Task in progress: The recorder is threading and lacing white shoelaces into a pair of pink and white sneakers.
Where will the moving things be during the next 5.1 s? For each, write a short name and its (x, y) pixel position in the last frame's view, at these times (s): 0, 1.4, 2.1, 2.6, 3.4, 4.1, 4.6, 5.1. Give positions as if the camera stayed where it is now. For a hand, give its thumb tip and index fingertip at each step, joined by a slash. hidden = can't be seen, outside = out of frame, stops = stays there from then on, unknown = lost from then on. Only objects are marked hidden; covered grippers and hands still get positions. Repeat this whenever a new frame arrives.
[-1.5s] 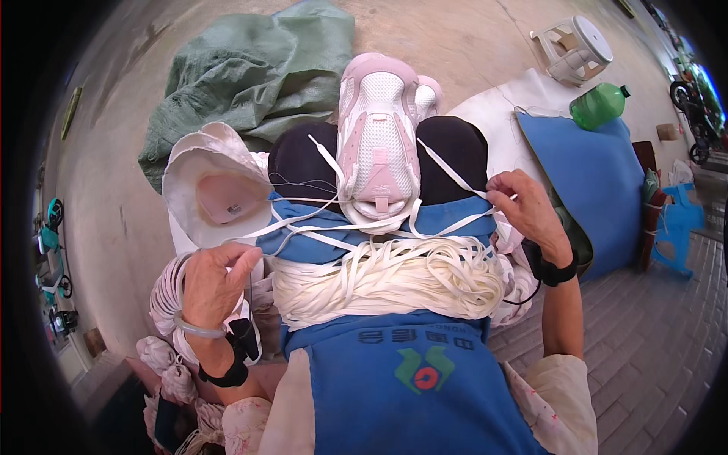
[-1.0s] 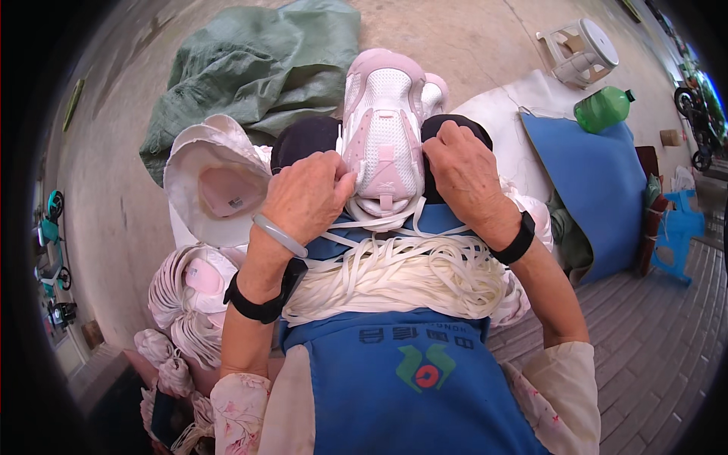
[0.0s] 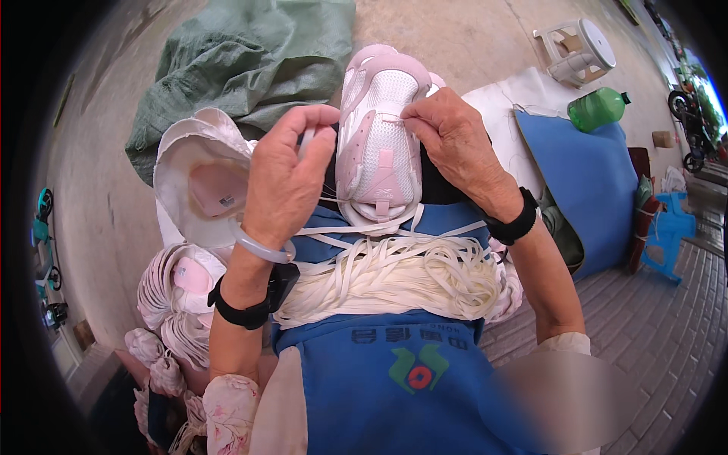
left hand: (331, 130)/(333, 115) (384, 122)/(379, 115) (381, 120)/(381, 112) (382, 119)/(378, 114) (381, 121)/(378, 113) (373, 121)/(370, 112) (369, 122)/(366, 114) (375, 118)/(370, 112)

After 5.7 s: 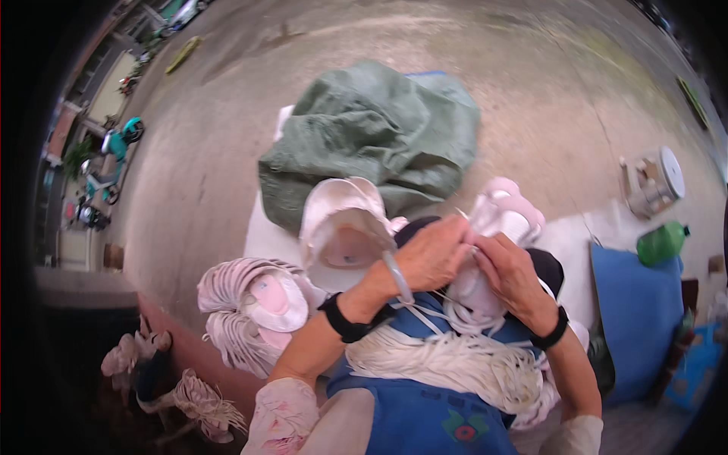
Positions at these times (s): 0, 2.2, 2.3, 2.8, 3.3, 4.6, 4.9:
white shoelace: (466, 318) (408, 271) (478, 289) (451, 287) (508, 300) (489, 243) (498, 244)
pink and white sneaker upper: (489, 256) (526, 306) (526, 306) (526, 306) (526, 306) (528, 287) (518, 283)
left hand: (466, 246)/(463, 241) (113, 244)/(136, 226) (404, 259)/(426, 253) (502, 301)/(512, 294) (312, 209)/(324, 197) (465, 260)/(464, 262) (468, 242)/(462, 243)
right hand: (478, 258)/(475, 244) (545, 274)/(543, 261) (549, 296)/(551, 279) (507, 300)/(518, 281) (676, 300)/(668, 301) (503, 244)/(508, 244) (523, 261)/(526, 263)

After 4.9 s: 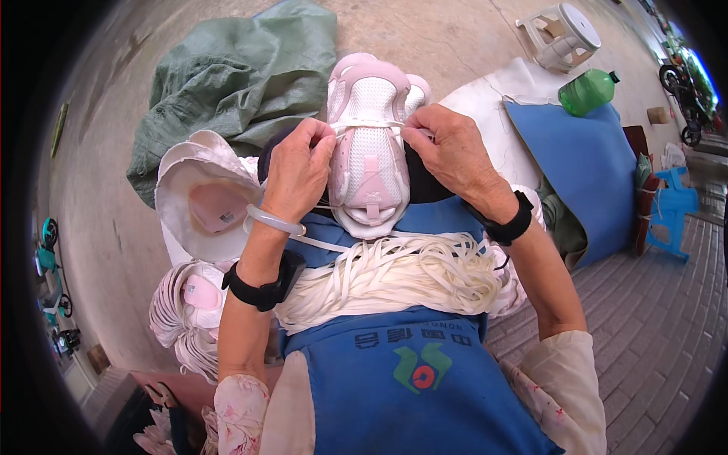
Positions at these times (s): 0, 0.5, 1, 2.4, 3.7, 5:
white shoelace: (369, 124) (370, 123) (374, 124) (375, 124) (385, 130) (371, 127)
left hand: (332, 138)/(329, 142) (340, 120)/(337, 130) (346, 120)/(334, 121) (348, 139)/(350, 114) (380, 143)/(372, 134) (345, 150)/(344, 125)
right hand: (406, 131)/(413, 132) (407, 120)/(409, 124) (403, 119)/(408, 119) (395, 160)/(404, 134) (405, 154)/(399, 131) (358, 176)/(366, 167)

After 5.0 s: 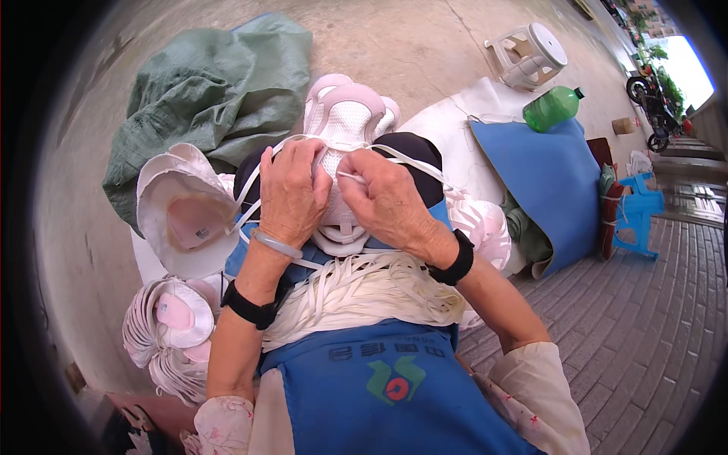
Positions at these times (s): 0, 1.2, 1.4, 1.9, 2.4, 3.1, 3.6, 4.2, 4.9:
white shoelace: (345, 147) (343, 136) (363, 166) (426, 177) (338, 147) (360, 177) (339, 223) (299, 171) (309, 230)
left hand: (318, 168)/(319, 144) (343, 107)/(321, 95) (353, 111)/(323, 102) (343, 105)/(321, 100) (328, 153)/(320, 142) (332, 171)/(315, 184) (346, 171)/(357, 189) (262, 181)/(278, 196) (278, 285)/(295, 306)
right hand: (332, 193)/(340, 185) (359, 121)/(352, 148) (414, 161)/(423, 198) (619, 225)/(612, 244) (352, 165)/(357, 156) (386, 181)/(387, 173) (340, 306)/(359, 306) (402, 174)/(407, 181) (366, 220)/(356, 222)

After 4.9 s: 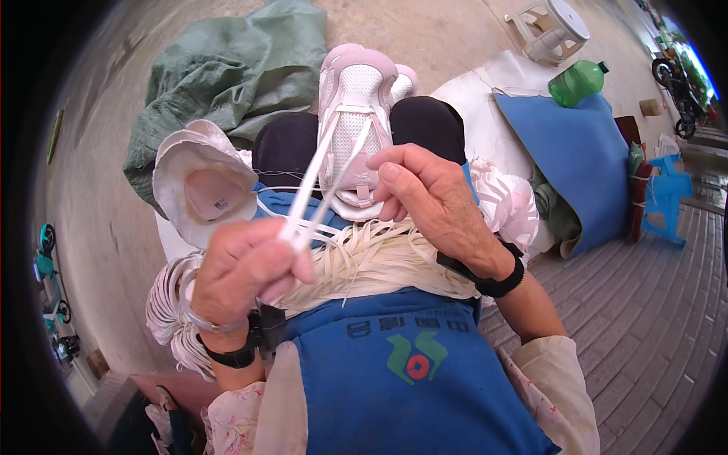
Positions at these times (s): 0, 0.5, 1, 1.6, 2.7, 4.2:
white shoelace: (315, 182) (350, 165) (344, 122) (362, 121) (360, 126) (363, 115)
left hand: (279, 237)/(300, 263) (345, 189)/(371, 204) (201, 184)/(203, 205) (68, 310)/(67, 292) (329, 130)/(315, 142) (302, 125)/(297, 123)
right hand: (379, 177)/(370, 182) (350, 190)/(358, 210) (452, 151)/(434, 165) (489, 167)/(487, 159) (384, 143)/(396, 132) (479, 128)/(471, 121)

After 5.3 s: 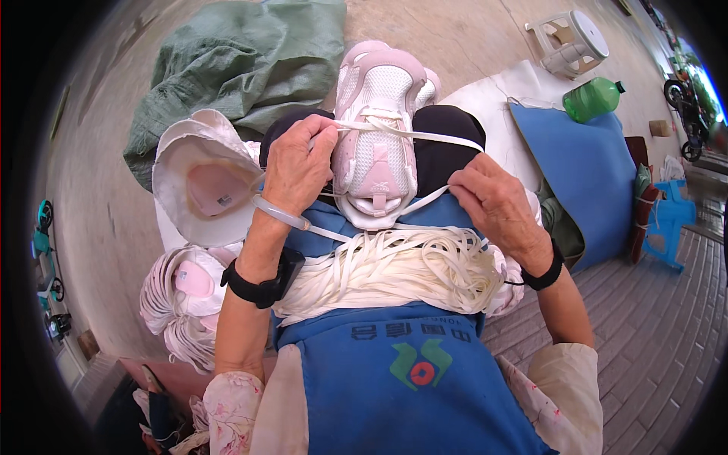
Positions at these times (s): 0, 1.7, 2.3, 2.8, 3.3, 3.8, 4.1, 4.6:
left hand: (332, 129)/(333, 133) (347, 147)/(343, 120) (343, 141)/(348, 118) (347, 139)/(360, 124) (391, 169)/(393, 160) (394, 145)/(393, 136) (390, 146)/(385, 144) (362, 183)/(357, 188)
right hand: (453, 198)/(457, 197) (417, 135)/(422, 138) (407, 136)/(425, 125) (404, 159)/(415, 146) (406, 157)/(412, 145) (411, 158)/(414, 145) (409, 159)/(409, 137) (390, 176)/(379, 158)

